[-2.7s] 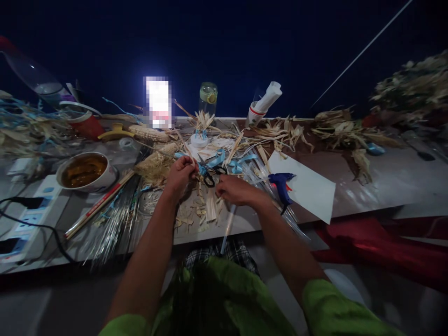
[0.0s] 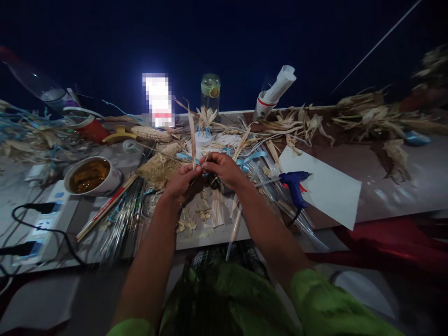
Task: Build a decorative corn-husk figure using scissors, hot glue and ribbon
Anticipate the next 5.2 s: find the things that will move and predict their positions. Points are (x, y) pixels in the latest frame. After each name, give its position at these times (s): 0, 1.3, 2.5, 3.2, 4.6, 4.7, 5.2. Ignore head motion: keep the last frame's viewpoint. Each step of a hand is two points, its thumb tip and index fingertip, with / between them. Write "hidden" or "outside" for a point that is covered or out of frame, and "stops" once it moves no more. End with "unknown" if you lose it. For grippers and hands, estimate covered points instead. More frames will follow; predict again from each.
corn-husk figure piece: (194, 156) (189, 156) (184, 158) (184, 158) (189, 156) stops
left hand: (202, 168)/(202, 173) (204, 166)/(200, 170) (199, 167)/(193, 168) (203, 170)/(196, 168) (205, 171)/(200, 170) (206, 171)/(201, 170) (201, 173)/(200, 174)
right hand: (202, 165)/(201, 163) (203, 163)/(208, 169) (200, 171)/(200, 172) (205, 165)/(206, 167) (203, 171)/(203, 171) (204, 170)/(204, 171) (206, 173)/(207, 175)

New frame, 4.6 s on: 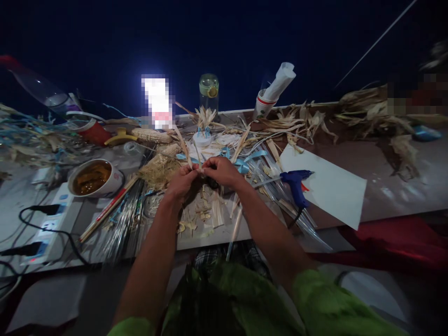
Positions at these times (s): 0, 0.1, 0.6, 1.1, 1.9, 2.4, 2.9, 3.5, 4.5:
thin corn-husk strip: (199, 161) (199, 162) (200, 163) (212, 158) (198, 169) (204, 165) (202, 163) (200, 163) (199, 161)
left hand: (204, 171)/(200, 170) (205, 171)/(200, 170) (200, 173)/(200, 175) (195, 168)/(191, 169) (205, 179)/(201, 178) (203, 169)/(206, 174) (196, 164)/(198, 173) (198, 167)/(199, 176) unknown
right hand: (202, 171)/(203, 171) (203, 170)/(203, 171) (205, 173)/(206, 175) (224, 159)/(225, 160) (198, 170)/(199, 171) (207, 155)/(209, 159) (208, 158)/(205, 159) (206, 158)/(207, 161) (202, 163)/(199, 160)

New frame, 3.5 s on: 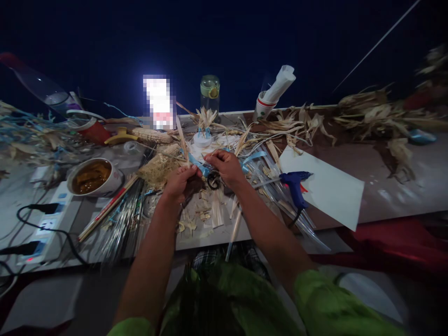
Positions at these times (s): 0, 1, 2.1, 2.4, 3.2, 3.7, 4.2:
corn-husk figure piece: (186, 156) hidden (191, 155) (183, 157) (185, 157) (185, 158) (177, 159)
right hand: (207, 158)/(207, 161) (203, 163)/(199, 160) (204, 161)/(213, 168) (198, 173)/(206, 176) (201, 173)/(209, 176) (203, 176)/(207, 180) (201, 173)/(201, 172)

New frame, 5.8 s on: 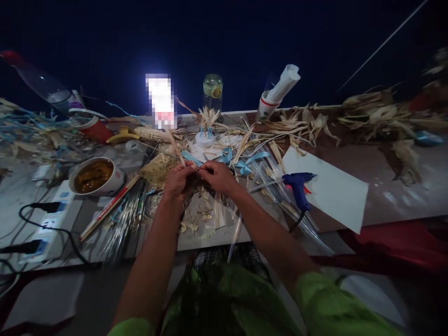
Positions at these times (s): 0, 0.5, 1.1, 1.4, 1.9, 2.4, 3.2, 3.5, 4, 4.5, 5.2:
thin corn-husk strip: (197, 169) (196, 171) (196, 169) (196, 168) (197, 168) (199, 170) (202, 168) (202, 169) (200, 171) (202, 168) (205, 160)
right hand: (198, 172)/(199, 175) (201, 160)/(198, 171) (198, 168)/(200, 173) (201, 169)/(202, 172) (203, 161)/(200, 172) (199, 168)/(203, 173) (204, 172)/(204, 172) (205, 162)/(204, 171) (200, 173)/(204, 175) (206, 173)/(206, 174) (215, 163)/(212, 162)

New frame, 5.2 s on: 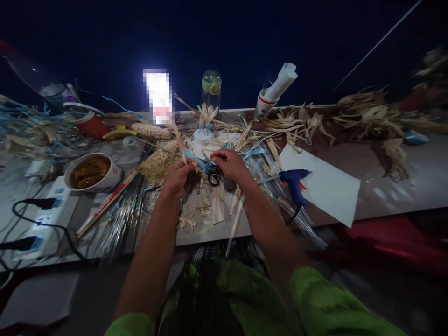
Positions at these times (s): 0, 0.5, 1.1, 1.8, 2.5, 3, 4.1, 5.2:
corn-husk figure piece: (184, 156) (187, 154) (185, 154) (189, 155) (189, 156) (172, 154) (178, 154) (187, 154)
black-handled scissors: (213, 174) (209, 174) (213, 163) (202, 152) (212, 148) (209, 154) (204, 168) (215, 173)
left hand: (198, 165)/(195, 164) (199, 167)/(197, 166) (198, 166)/(196, 166) (204, 167)/(199, 170) (205, 166)/(201, 167) (189, 160)/(185, 161) (191, 163)/(189, 164) (200, 164)/(197, 167)
right hand: (214, 159)/(210, 158) (214, 175)/(216, 167) (223, 169)/(221, 163) (202, 161)/(204, 148) (204, 153)/(211, 142) (209, 163)/(209, 155) (205, 174)/(202, 170) (211, 159)/(207, 154)

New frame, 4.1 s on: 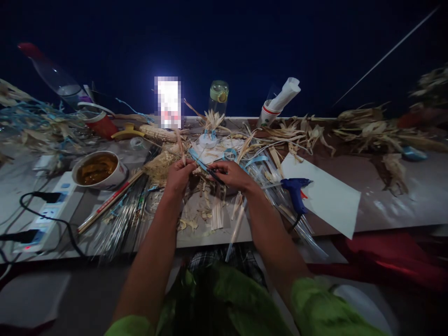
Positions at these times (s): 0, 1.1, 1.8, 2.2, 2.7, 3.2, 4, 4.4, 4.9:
corn-husk figure piece: (184, 157) (192, 157) (210, 156) (214, 157) (217, 159) (216, 158) (216, 155) (202, 154) (199, 152)
black-handled scissors: (210, 171) (220, 176) (220, 176) (220, 176) (220, 176) (220, 176) (220, 176) hidden hidden
left hand: (196, 166)/(194, 166) (204, 167)/(201, 170) (213, 176)/(209, 179) (210, 169)/(208, 168) (214, 176)/(210, 172) (209, 172)/(206, 170) (209, 170)/(205, 169) (205, 165)/(200, 164) (200, 164)/(196, 163)
right hand: (209, 177)/(206, 173) (215, 163)/(212, 158) (208, 163)/(209, 166) (213, 157)/(211, 160) (216, 155)/(215, 159) (219, 153)/(218, 158) (214, 159)/(214, 162) (210, 157)/(209, 161) (205, 167)/(202, 166)

